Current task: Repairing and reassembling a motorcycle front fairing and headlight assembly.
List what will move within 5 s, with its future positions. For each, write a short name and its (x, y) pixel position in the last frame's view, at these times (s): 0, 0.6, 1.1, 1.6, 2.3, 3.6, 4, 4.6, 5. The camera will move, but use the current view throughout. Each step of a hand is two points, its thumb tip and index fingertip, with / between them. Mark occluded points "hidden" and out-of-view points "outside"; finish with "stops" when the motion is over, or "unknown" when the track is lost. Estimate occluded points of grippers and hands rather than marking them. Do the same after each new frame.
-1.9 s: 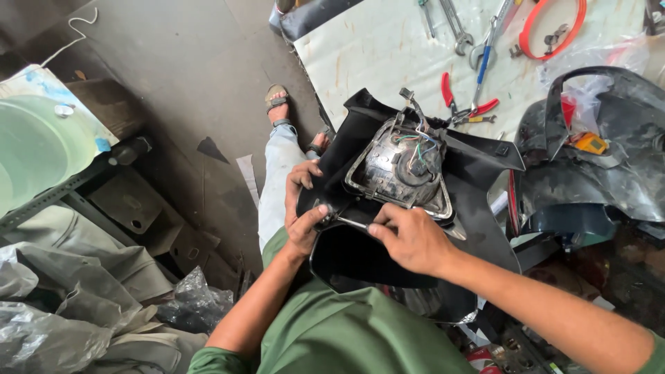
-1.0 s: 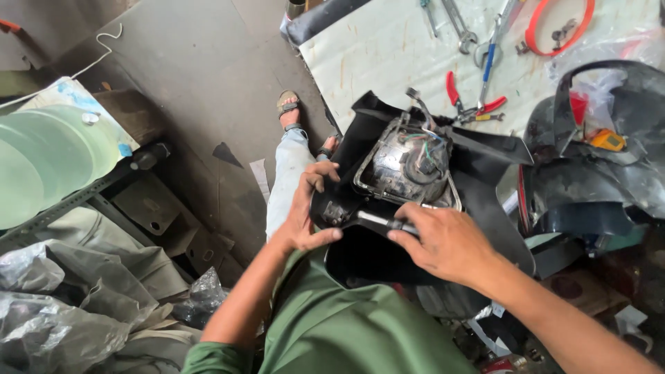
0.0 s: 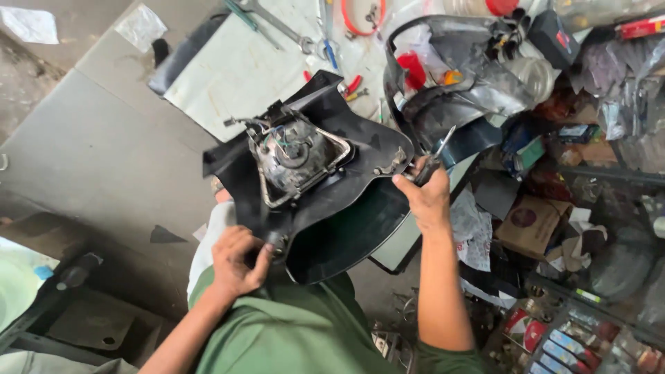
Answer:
black front fairing with headlight and green visor: (312, 179) (326, 184) (331, 176) (332, 175) (335, 173) (330, 170) (320, 174) (293, 180) (304, 193)
black-handled screwdriver: (432, 162) (429, 121) (378, 168) (379, 168) (372, 164) (368, 162) (362, 159) (316, 205) (335, 205)
left hand: (266, 243)/(257, 247) (352, 144)/(372, 77) (358, 111)/(355, 93) (361, 110)/(356, 93) (359, 110)/(366, 98) (355, 105)/(363, 91) (355, 110)/(354, 94) (323, 186)/(336, 145) (297, 203)/(305, 157)
right hand: (395, 177)/(416, 169) (389, 139)/(415, 128) (372, 177)/(385, 166) (374, 177)/(387, 168) (367, 168)/(366, 170) (378, 157)/(359, 160) (366, 164)/(353, 164) (310, 208)/(306, 214) (333, 211)/(335, 201)

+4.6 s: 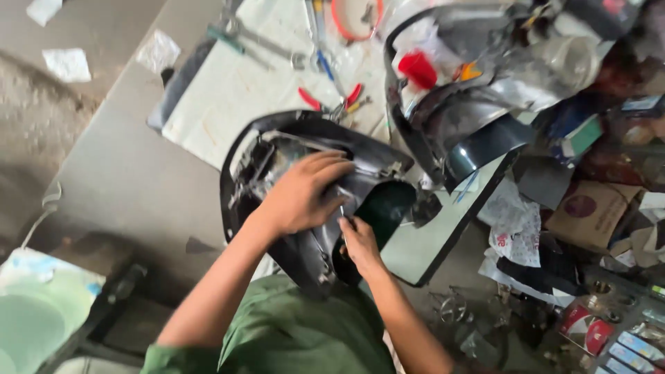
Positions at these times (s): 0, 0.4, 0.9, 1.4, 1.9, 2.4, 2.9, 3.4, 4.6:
black front fairing with headlight and green visor: (312, 197) (328, 209) (336, 220) (337, 221) (338, 218) (337, 217) (335, 213) (335, 215) (326, 210)
black-handled screwdriver: (347, 220) (365, 220) (366, 222) (369, 222) (364, 221) (366, 221) (356, 212) (348, 207) (337, 206)
left hand: (341, 202)/(350, 161) (324, 219)/(326, 175) (328, 217)/(338, 188) (336, 214)/(339, 186) (334, 213)/(339, 183) (331, 208)/(336, 180) (331, 208)/(340, 181) (335, 208)/(339, 180) (323, 205)/(329, 177)
right hand: (341, 223)/(338, 230) (363, 227)/(366, 216) (365, 226)/(369, 215) (368, 226)/(372, 216) (368, 229)/(364, 217) (366, 225)/(368, 216) (358, 222)/(359, 212) (353, 214)/(357, 205) (339, 207)/(344, 208)

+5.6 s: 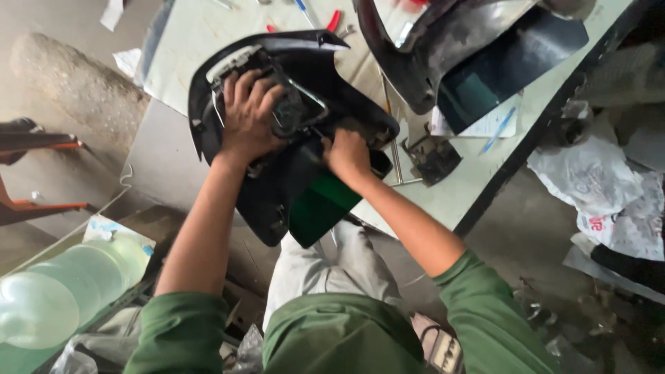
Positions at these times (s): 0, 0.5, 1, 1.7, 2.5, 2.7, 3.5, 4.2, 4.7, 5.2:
black front fairing with headlight and green visor: (291, 133) (289, 130) (286, 129) (284, 128) (282, 124) (281, 126) (281, 117) stops
black-handled screwdriver: (325, 140) (323, 138) (324, 148) (286, 178) (280, 171) (280, 175) (285, 165) (297, 171) stops
left hand: (291, 130)/(283, 86) (292, 129)/(283, 87) (289, 125)/(274, 82) (290, 118)/(267, 81) (288, 117)/(266, 81) (284, 118)/(266, 82) (285, 119)/(260, 73) (284, 116)/(259, 76) (280, 115)/(254, 74) (280, 114)/(253, 75)
right hand: (327, 139)/(335, 135) (322, 138)/(334, 134) (319, 149)/(329, 146) (286, 182)/(289, 172) (281, 183)/(279, 172) (280, 174)/(289, 169) (292, 181)/(288, 164) (297, 171)/(312, 163) (294, 176)/(313, 173) (291, 177)/(305, 171)

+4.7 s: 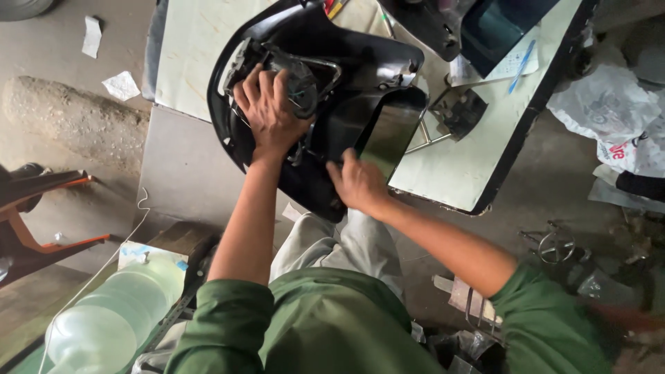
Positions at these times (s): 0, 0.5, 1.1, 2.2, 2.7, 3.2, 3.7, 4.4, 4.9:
black front fairing with headlight and green visor: (314, 109) (314, 108) (320, 106) (331, 118) (327, 115) (324, 111) (327, 123) (328, 115) (328, 113)
black-handled screwdriver: (331, 164) (333, 159) (416, 149) (452, 97) (451, 98) (443, 94) (442, 98) (398, 178) (368, 211)
left hand: (311, 108)/(285, 69) (311, 107)/(284, 70) (315, 106)/(292, 72) (332, 115)/(319, 76) (330, 114)/(318, 74) (329, 114)/(319, 74) (329, 117)/(319, 79) (343, 143)/(326, 104) (342, 201)/(344, 195)
right hand: (330, 167)/(347, 162) (331, 168)/(344, 159) (420, 163)/(415, 161) (457, 102)/(464, 94) (457, 101)/(463, 95) (453, 98)/(453, 83) (448, 101)/(450, 91) (401, 179)/(406, 171) (369, 217)/(374, 209)

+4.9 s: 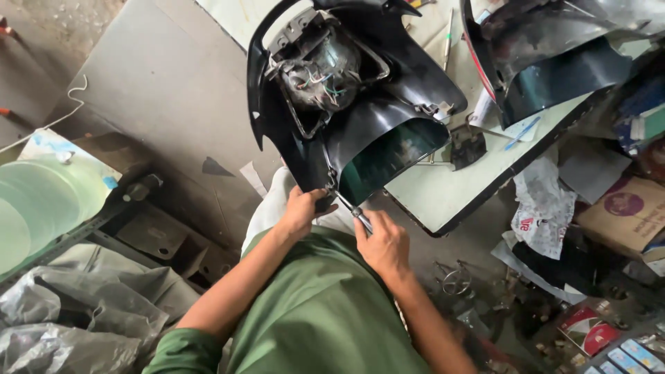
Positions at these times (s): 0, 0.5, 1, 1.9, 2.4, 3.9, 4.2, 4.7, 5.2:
black front fairing with headlight and green visor: (346, 99) (334, 96) (328, 90) (347, 92) (358, 87) (362, 89) (369, 101) (361, 96) (364, 96)
black-handled screwdriver: (357, 213) (343, 207) (333, 196) (361, 167) (358, 152) (371, 152) (432, 163) (418, 130) (420, 125)
left hand: (325, 190)/(326, 184) (321, 186)/(322, 180) (317, 184)/(319, 181) (313, 181)/(315, 167) (321, 180)/(319, 158) (328, 180)/(330, 167) (328, 165)/(291, 140) (302, 137)/(292, 108) (311, 146)/(293, 107)
right hand: (356, 219)/(365, 213) (341, 212)/(348, 205) (331, 204)/(337, 190) (366, 173)/(367, 159) (366, 159)/(355, 148) (373, 162)/(376, 148) (425, 164)/(426, 162) (412, 131)/(415, 132) (415, 126)/(421, 129)

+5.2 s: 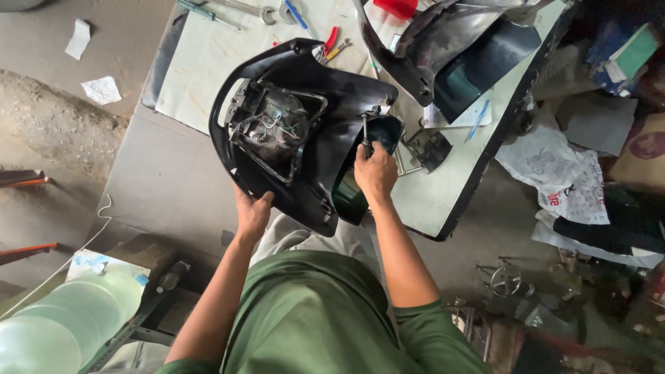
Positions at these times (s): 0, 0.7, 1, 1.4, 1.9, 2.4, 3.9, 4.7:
black front fairing with headlight and green visor: (303, 135) (304, 137) (305, 136) (305, 134) (301, 137) (308, 159) (287, 199) (288, 186)
black-handled screwdriver: (366, 142) (368, 142) (366, 140) (363, 136) (359, 136) (352, 135) (191, 171) (265, 131)
left hand: (271, 193)/(246, 165) (274, 197)/(243, 165) (275, 199)/(239, 166) (280, 201)/(240, 167) (281, 202)/(236, 169) (232, 193)/(227, 174) (225, 201)/(225, 170) (230, 198)/(210, 160)
right hand: (360, 145)/(370, 145) (362, 146)/(372, 152) (360, 143)/(371, 149) (356, 139)/(365, 146) (352, 135)/(357, 142) (354, 147)/(358, 138) (191, 163)/(194, 152) (263, 149)/(268, 119)

